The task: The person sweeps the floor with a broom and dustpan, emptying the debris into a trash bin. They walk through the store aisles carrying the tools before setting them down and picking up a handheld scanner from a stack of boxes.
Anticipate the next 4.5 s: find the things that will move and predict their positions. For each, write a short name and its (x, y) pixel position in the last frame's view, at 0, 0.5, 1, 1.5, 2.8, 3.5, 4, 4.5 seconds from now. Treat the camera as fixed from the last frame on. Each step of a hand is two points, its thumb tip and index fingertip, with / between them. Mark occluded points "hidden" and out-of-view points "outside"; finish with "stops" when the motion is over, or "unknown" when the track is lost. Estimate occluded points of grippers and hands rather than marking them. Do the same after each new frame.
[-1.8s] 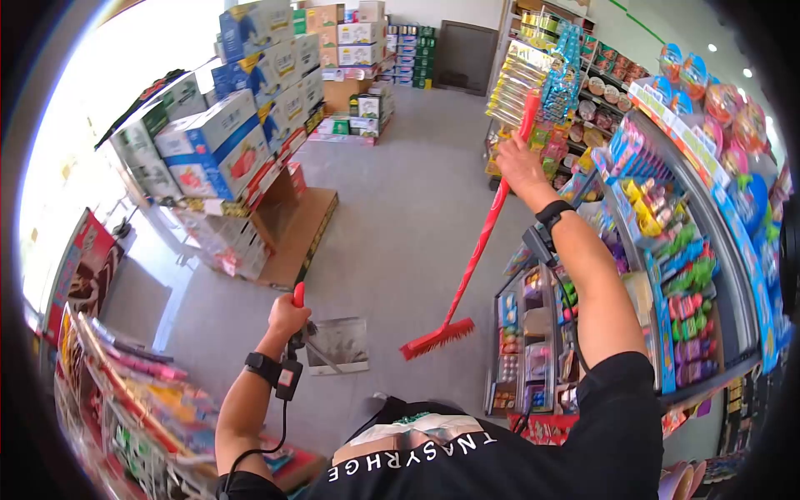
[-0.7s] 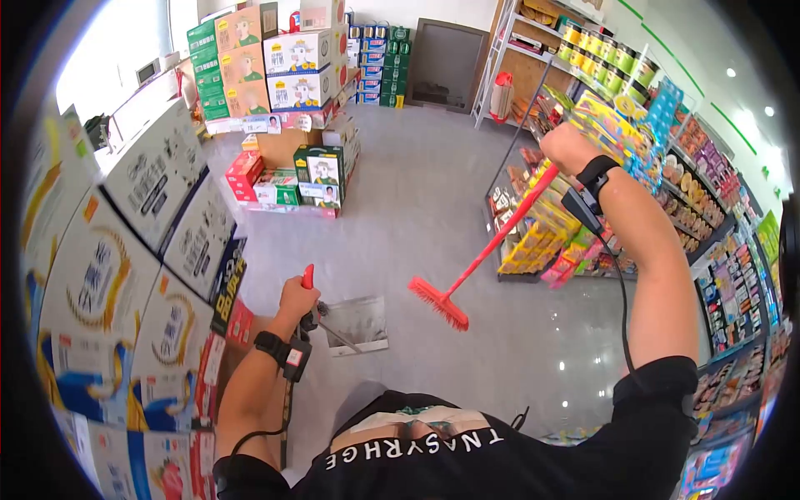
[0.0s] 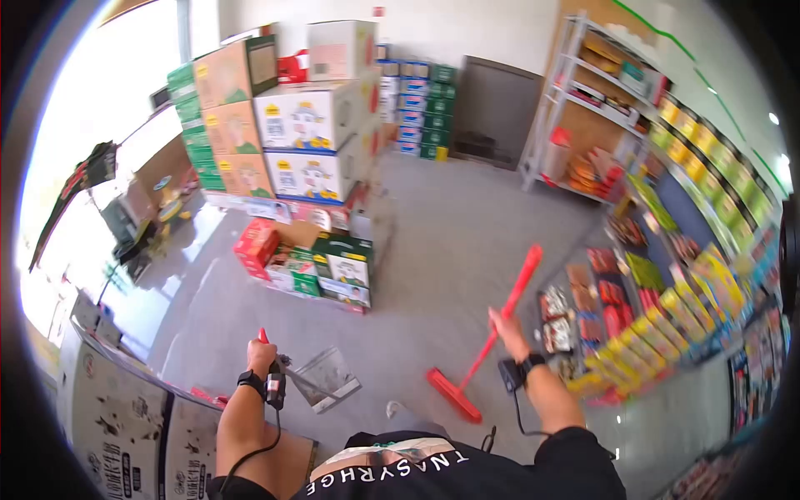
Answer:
red broom: (492, 337) (299, 251) (189, 200) (150, 173) (197, 123) (207, 109) (218, 99) (220, 94)
metal dustpan with red grip: (325, 380) (263, 324) (207, 300) (157, 244) (174, 154) (194, 148) (199, 153) (201, 156)
dark checkered rag: (281, 365) (224, 308) (170, 277) (129, 228) (143, 134) (176, 126) (180, 133) (179, 145)
left hand: (271, 346)/(269, 347) (217, 294)/(215, 296) (165, 264)/(164, 270) (129, 217)/(127, 222) (153, 135)/(153, 134) (182, 131)/(182, 131) (187, 136)/(186, 137) (185, 147)/(184, 148)
right hand: (491, 312)/(495, 324) (278, 241)/(291, 248) (178, 203)/(186, 206) (141, 170)/(146, 173) (199, 115)/(199, 118) (211, 101)/(211, 104) (222, 91)/(222, 94) (224, 82)/(223, 86)

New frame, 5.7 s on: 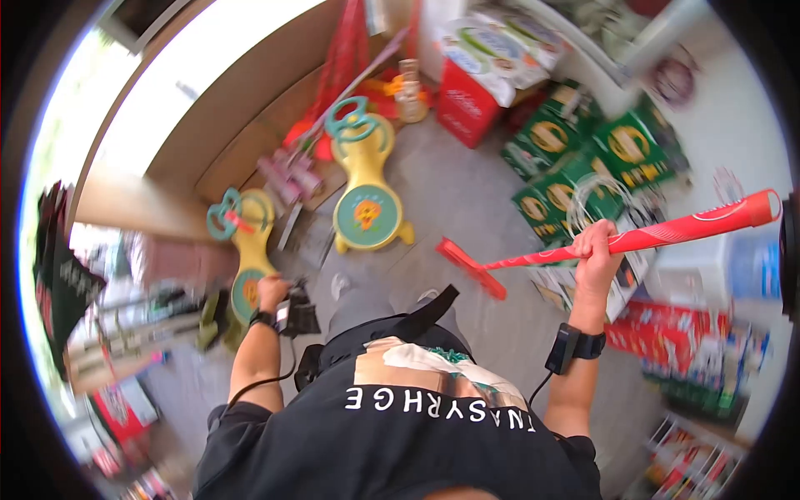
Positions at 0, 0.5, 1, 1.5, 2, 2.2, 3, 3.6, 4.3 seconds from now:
red broom: (560, 255) (288, 227) (178, 296) (198, 434) outside outside (180, 495) (140, 467) (121, 439)
metal dustpan with red grip: (295, 231) (295, 231) (295, 231) (276, 249) (267, 290) (282, 313) (252, 393) (178, 415) (149, 390)
dark checkered rag: (298, 300) (273, 371) (204, 333) (210, 438) outside outside (186, 499) (146, 472) (126, 444)
left hand: (289, 284)/(280, 277) (263, 348)/(255, 343) (198, 298)/(199, 303) (193, 435)/(197, 436) outside outside (175, 497)/(177, 498) (138, 466)/(139, 466) (121, 438)/(121, 438)
right hand: (602, 219)/(598, 239) (267, 193)/(286, 204) (181, 299)/(170, 279) (237, 230)/(247, 233) (231, 270)/(244, 264) (242, 296)/(255, 291) (189, 372)/(200, 371) (139, 409)/(145, 407) (132, 395)/(137, 396)

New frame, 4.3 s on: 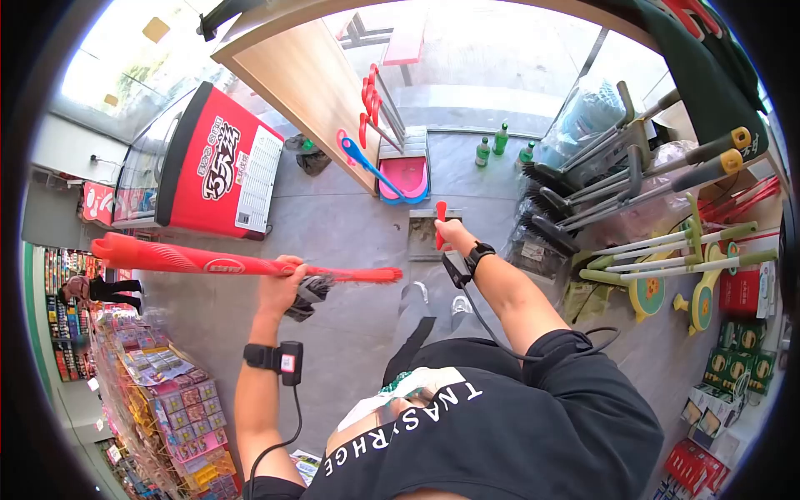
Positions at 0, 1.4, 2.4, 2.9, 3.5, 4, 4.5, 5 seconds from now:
red broom: (294, 269) (245, 170) (232, 144) (251, 143) (267, 156) (298, 154) (298, 154) hidden
metal dustpan with red grip: (431, 235) (349, 202) (330, 186) (357, 202) (380, 219) (371, 231) (371, 231) hidden
dark checkered rag: (308, 296) (269, 197) (246, 174) (253, 173) (269, 189) (279, 192) (276, 251) (446, 310)
left hand: (305, 267)/(300, 266) (269, 170)/(266, 171) (255, 156)/(254, 153) (267, 149)/(265, 153) (283, 168)/(286, 168) (293, 171)/(291, 158) (284, 237)/(280, 239) (463, 253)/(459, 247)
right hand: (433, 221)/(436, 232) (294, 183)/(297, 183) (283, 172)/(286, 175) (289, 167)/(296, 170) (302, 181)/(310, 185) (394, 291)/(397, 290) (424, 443)/(422, 441) (526, 467)/(521, 464)

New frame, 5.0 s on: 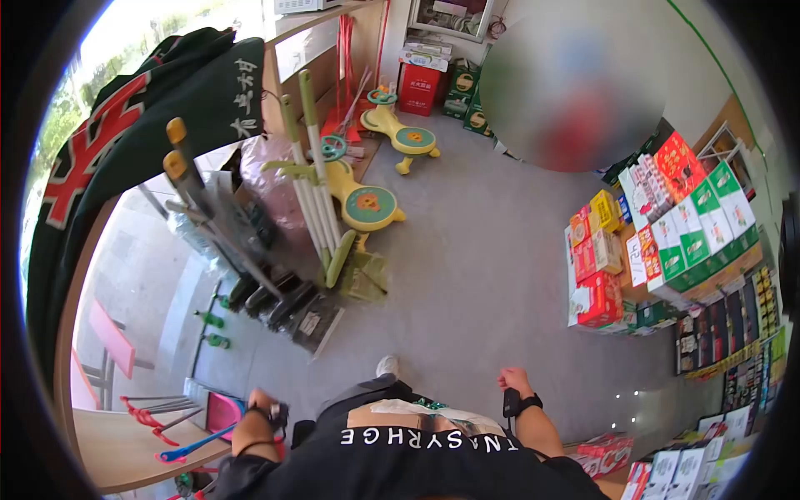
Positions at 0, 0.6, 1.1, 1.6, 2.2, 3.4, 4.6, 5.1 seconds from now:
dark checkered rag: (310, 438) (414, 226) (376, 242) (424, 120) (434, 133) hidden (463, 78) (471, 76)
left hand: (276, 402)/(270, 404) (410, 211)/(406, 211) (371, 232)/(360, 236) (419, 112)/(416, 115) (430, 128)/(426, 131) (410, 88)/(407, 90) (458, 72)/(456, 73) (467, 71)/(463, 72)
right hand: (502, 368)/(499, 373) (526, 350)/(527, 354) (502, 154)/(501, 156) (517, 142)/(516, 145) (522, 117)/(524, 120) (432, 65)/(432, 68) (529, 105)/(533, 105) (528, 105)/(532, 104)

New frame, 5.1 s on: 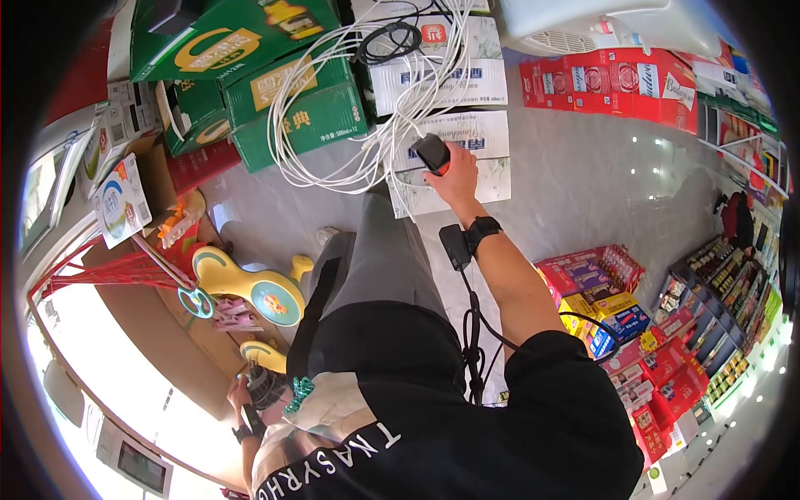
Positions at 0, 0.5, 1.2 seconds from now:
black and orange handheld scanner: (432, 154) (430, 147) (449, 123)
right hand: (429, 174)/(447, 144) (430, 173)/(450, 143) (447, 149)/(467, 125)

